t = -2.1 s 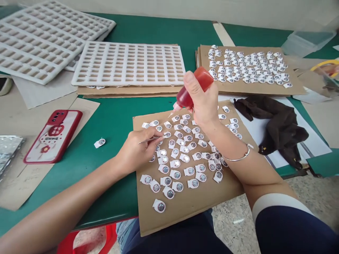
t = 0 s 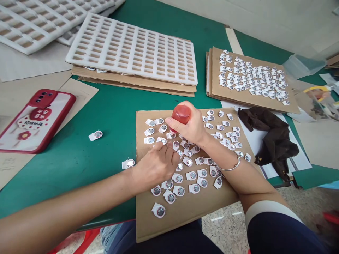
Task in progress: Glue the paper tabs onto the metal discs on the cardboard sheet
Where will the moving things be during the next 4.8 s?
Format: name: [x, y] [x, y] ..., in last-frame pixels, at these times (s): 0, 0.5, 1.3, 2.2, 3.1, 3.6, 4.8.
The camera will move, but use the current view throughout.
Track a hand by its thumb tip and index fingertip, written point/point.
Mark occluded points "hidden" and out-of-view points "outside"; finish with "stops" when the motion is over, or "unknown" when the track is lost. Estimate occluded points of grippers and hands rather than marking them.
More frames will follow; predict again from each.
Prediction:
red squeeze glue bottle: [180, 116] [181, 116] [182, 114] [183, 114] [207, 122] [197, 125] [196, 129]
left hand: [171, 155]/[171, 156] [172, 155]/[171, 156] [171, 155]/[171, 155] [171, 154]/[172, 155] [163, 153]/[169, 156] stops
right hand: [164, 121]/[176, 114] [166, 119]/[176, 113] [167, 117]/[177, 110] [168, 116]/[178, 110] [195, 121]/[200, 117] [187, 126]/[192, 123] [185, 130]/[192, 124]

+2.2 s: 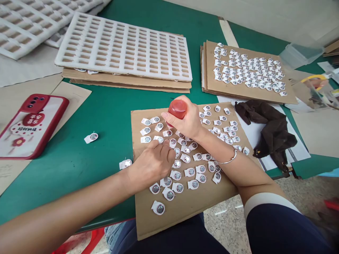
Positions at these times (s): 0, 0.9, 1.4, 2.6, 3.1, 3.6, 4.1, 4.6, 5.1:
red squeeze glue bottle: [176, 111] [201, 118] [192, 122] [191, 125] [191, 128] stops
metal tweezers: hidden hidden hidden hidden hidden [158, 167] [157, 166] [157, 165] [155, 158]
left hand: [167, 152]/[168, 153] [159, 151]/[166, 154] [161, 151]/[166, 154] [161, 151]/[166, 154] [162, 150]/[166, 154] [159, 152]/[163, 158] [157, 152]/[162, 156] [157, 152]/[163, 156] [160, 149]/[167, 151]
right hand: [162, 115]/[172, 108] [188, 117]/[194, 113] [181, 123]/[187, 120] [179, 127]/[186, 121] [178, 131]/[187, 123] [181, 131]/[190, 123] stops

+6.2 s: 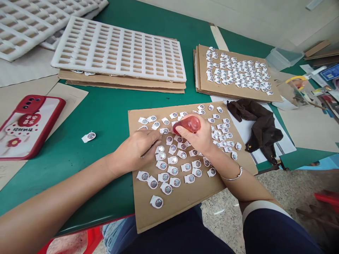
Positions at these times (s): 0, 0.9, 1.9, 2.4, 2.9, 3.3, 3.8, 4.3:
red squeeze glue bottle: [188, 126] [186, 126] [185, 127] [185, 128] [184, 128] [184, 128] [197, 120] [218, 108]
metal tweezers: [151, 147] [150, 144] [149, 144] [149, 142] [146, 138] [145, 135] [144, 134] [119, 108]
right hand: [177, 127]/[183, 122] [176, 129]/[182, 122] [175, 130]/[181, 123] [175, 130]/[181, 123] [174, 130]/[180, 123] [174, 131]/[179, 123] [191, 119]/[191, 116] [236, 99]/[213, 97]

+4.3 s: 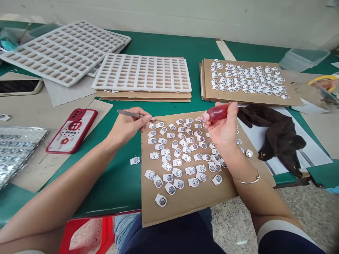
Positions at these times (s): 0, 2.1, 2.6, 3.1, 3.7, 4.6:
red squeeze glue bottle: [219, 113] [216, 116] [210, 98] [168, 103] [167, 106] [153, 126]
metal tweezers: [134, 115] hidden [111, 139] [133, 148] [137, 149] [144, 178]
right hand: [234, 104]/[214, 103] [232, 102]/[213, 106] [227, 76]/[206, 90] [165, 87]/[166, 99] [161, 94]/[164, 99] [140, 133]/[150, 124]

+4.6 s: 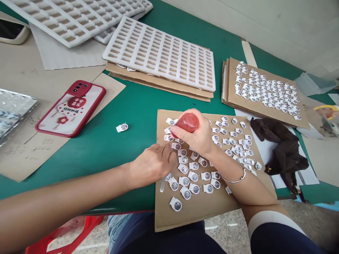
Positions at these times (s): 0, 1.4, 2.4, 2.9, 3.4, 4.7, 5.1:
red squeeze glue bottle: [186, 123] [184, 125] [186, 123] [187, 121] [188, 122] [203, 140] [201, 139]
metal tweezers: [164, 180] [163, 181] [163, 181] [162, 176] [154, 163] hidden [152, 145]
left hand: [170, 155]/[170, 155] [170, 155]/[170, 155] [170, 155]/[170, 155] [166, 153]/[169, 155] [165, 150]/[168, 152] unknown
right hand: [171, 129]/[181, 120] [170, 130]/[179, 121] [171, 127]/[182, 118] [173, 126]/[183, 118] [172, 127]/[183, 118] [193, 143]/[200, 133] [191, 143]/[197, 133]

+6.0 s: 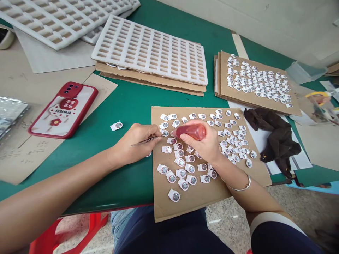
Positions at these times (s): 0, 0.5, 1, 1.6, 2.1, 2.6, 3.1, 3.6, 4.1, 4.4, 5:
metal tweezers: [146, 140] hidden hidden [146, 136] [146, 136] [146, 136] [146, 136] [145, 135] [145, 134] [145, 135] [144, 132]

